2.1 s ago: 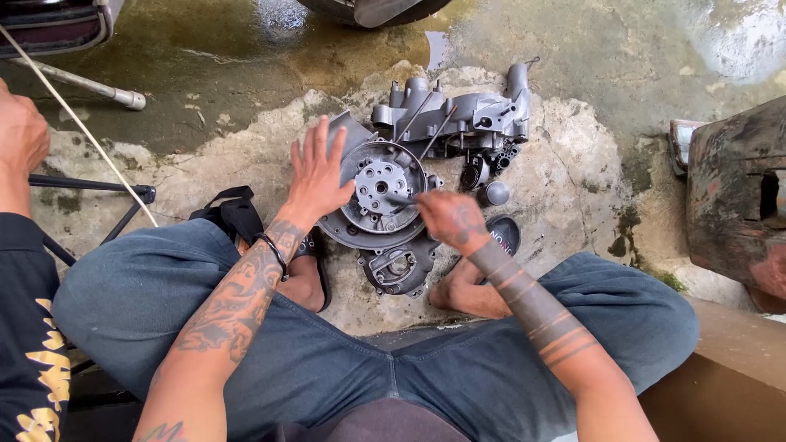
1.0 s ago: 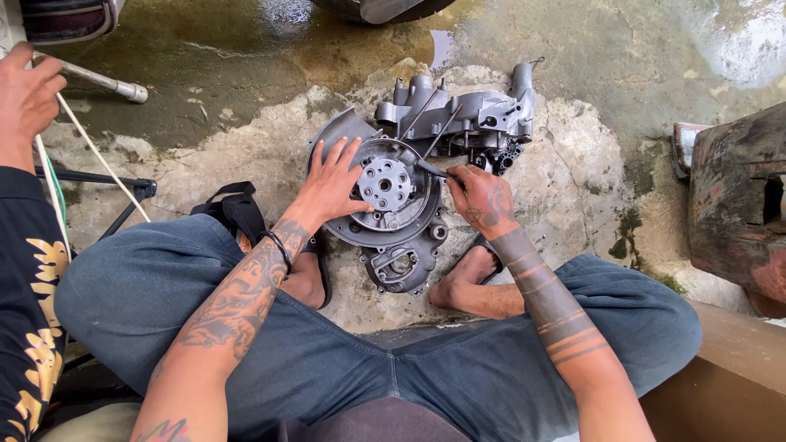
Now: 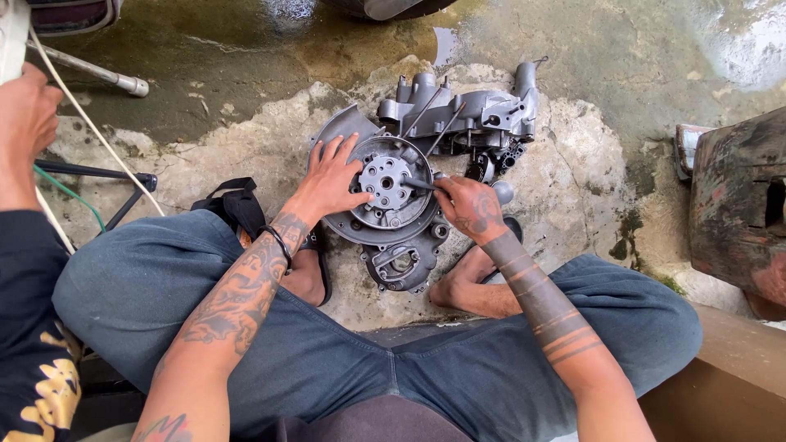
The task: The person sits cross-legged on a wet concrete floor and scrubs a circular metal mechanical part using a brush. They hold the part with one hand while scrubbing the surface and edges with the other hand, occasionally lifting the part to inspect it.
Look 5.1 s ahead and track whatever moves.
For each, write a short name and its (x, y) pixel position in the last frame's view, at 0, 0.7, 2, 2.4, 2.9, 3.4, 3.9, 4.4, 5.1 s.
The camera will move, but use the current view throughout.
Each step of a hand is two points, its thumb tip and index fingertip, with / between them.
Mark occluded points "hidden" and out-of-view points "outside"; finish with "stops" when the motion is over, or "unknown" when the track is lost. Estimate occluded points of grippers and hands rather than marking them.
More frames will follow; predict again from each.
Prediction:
small dark scrubbing brush: (421, 184) (416, 190) (407, 195) (405, 198) (403, 198) (412, 181) (403, 186) (390, 207) (405, 187)
left hand: (371, 201)/(356, 174) (366, 192)/(356, 174) (365, 193)/(355, 175) (360, 188)/(353, 176) (361, 188)/(357, 174) (358, 182)/(359, 174) stops
right hand: (437, 194)/(437, 189) (429, 200)/(429, 195) (420, 205)/(422, 200) (414, 208)/(413, 203) (412, 207)/(412, 204) (424, 194)/(426, 187) (420, 199)/(423, 195) (400, 214)/(400, 210) (417, 197)/(421, 192)

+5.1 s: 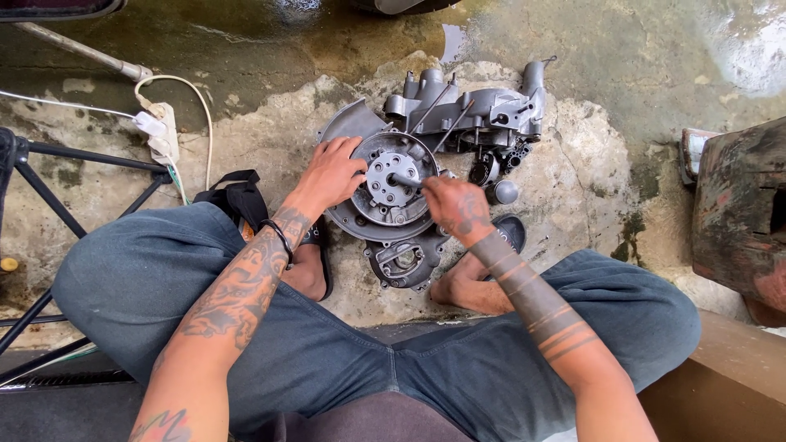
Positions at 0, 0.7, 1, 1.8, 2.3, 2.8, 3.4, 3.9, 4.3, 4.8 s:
small dark scrubbing brush: (411, 183) (411, 182) (396, 201) (389, 195) (396, 177) (416, 159) (391, 169) (405, 153) (389, 168) (396, 163)
right hand: (423, 194)/(427, 189) (426, 193)/(427, 188) (409, 208)/(408, 206) (396, 204)/(396, 200) (407, 188)/(410, 184) (422, 170)/(424, 165) (406, 178)/(406, 174) (414, 168)/(417, 162) (403, 180)/(404, 175) (406, 175)/(408, 172)

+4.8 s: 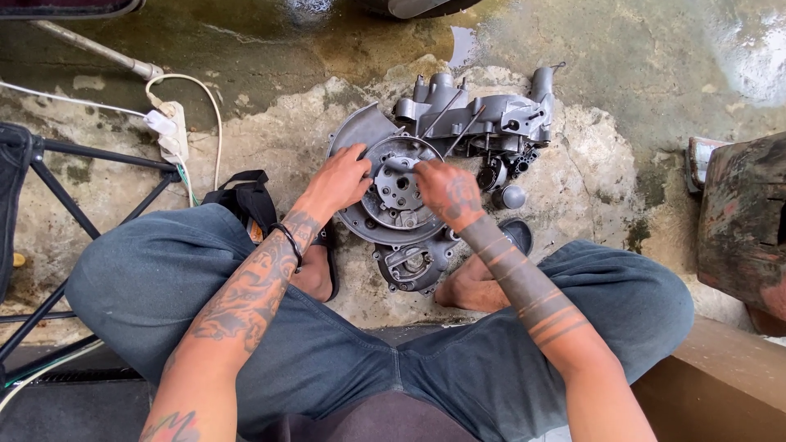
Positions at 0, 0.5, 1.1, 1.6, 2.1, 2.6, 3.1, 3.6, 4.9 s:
small dark scrubbing brush: (407, 167) (392, 186) (399, 179) (397, 194) (415, 185) (401, 212) (412, 198) (421, 196) (438, 183)
right hand: (417, 179)/(419, 175) (406, 195)/(408, 195) (414, 189)/(415, 184) (410, 201)/(409, 198) (429, 197)/(430, 189) (411, 220)/(407, 215) (421, 207)/(423, 203) (433, 204)/(434, 202) (452, 194)/(454, 189)

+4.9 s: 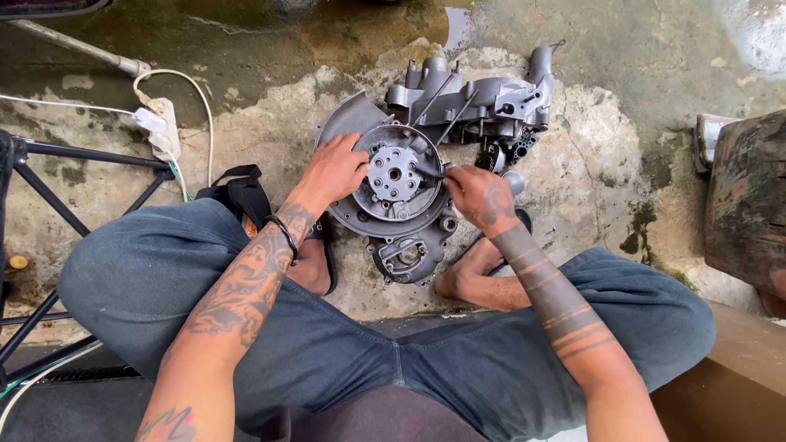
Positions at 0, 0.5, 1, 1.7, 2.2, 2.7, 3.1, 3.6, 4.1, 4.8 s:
small dark scrubbing brush: (431, 172) (416, 181) (400, 183) (391, 181) (403, 169) (420, 152) (410, 155) (412, 152) (393, 165) (411, 147)
left hand: (366, 163)/(367, 164) (367, 164)/(368, 165) (365, 163)/(366, 163) (365, 166)/(365, 166) (364, 164)/(365, 164) (365, 168)/(364, 167) (361, 160)/(361, 160) (351, 151)/(351, 140) (345, 165)/(341, 135) (344, 165)/(342, 140)
right hand: (446, 183)/(448, 177) (430, 191)/(431, 188) (414, 192)/(414, 189) (405, 191)/(407, 185) (415, 179)/(417, 174) (429, 165)/(433, 159) (421, 170)/(425, 164) (425, 166)/(425, 158) (408, 181)/(405, 173) (425, 165)/(417, 155)

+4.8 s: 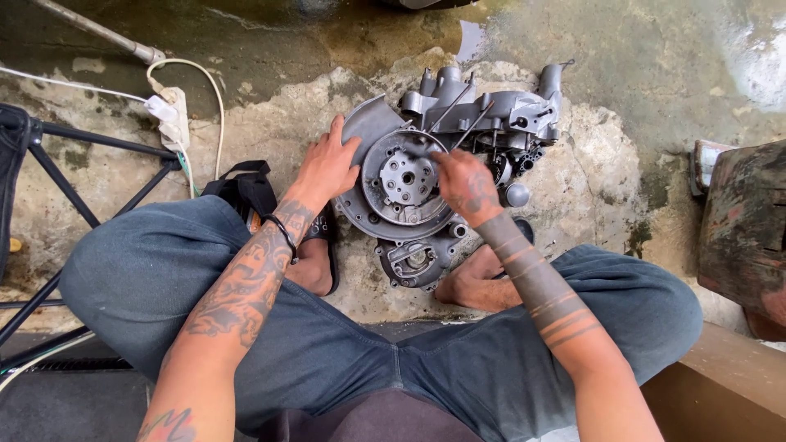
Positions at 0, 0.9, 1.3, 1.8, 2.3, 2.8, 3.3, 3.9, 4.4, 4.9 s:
small dark scrubbing brush: (424, 153) (394, 183) (393, 182) (403, 171) (427, 155) (408, 183) (394, 198) (427, 171) (429, 175) (409, 198)
right hand: (437, 172)/(429, 162) (413, 197)/(403, 188) (414, 193)/(405, 187) (418, 188)/(412, 183) (438, 172)/(433, 159) (413, 198)/(405, 189) (412, 209)/(406, 201) (441, 185)/(438, 173) (445, 189)/(440, 178) (421, 205)/(415, 199)

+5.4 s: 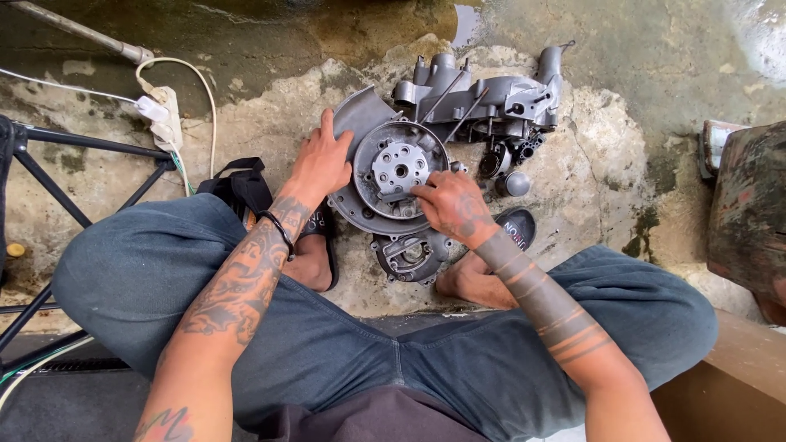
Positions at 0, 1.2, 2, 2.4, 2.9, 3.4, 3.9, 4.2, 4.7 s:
small dark scrubbing brush: (402, 195) (410, 192) (416, 191) (421, 189) (440, 173) (423, 189) (411, 194) stops
right hand: (421, 198)/(414, 191) (429, 198)/(425, 193) (432, 197)/(431, 190) (437, 194)/(437, 187) (458, 176)/(459, 172) (438, 195)/(440, 191) (427, 197)/(427, 194) stops

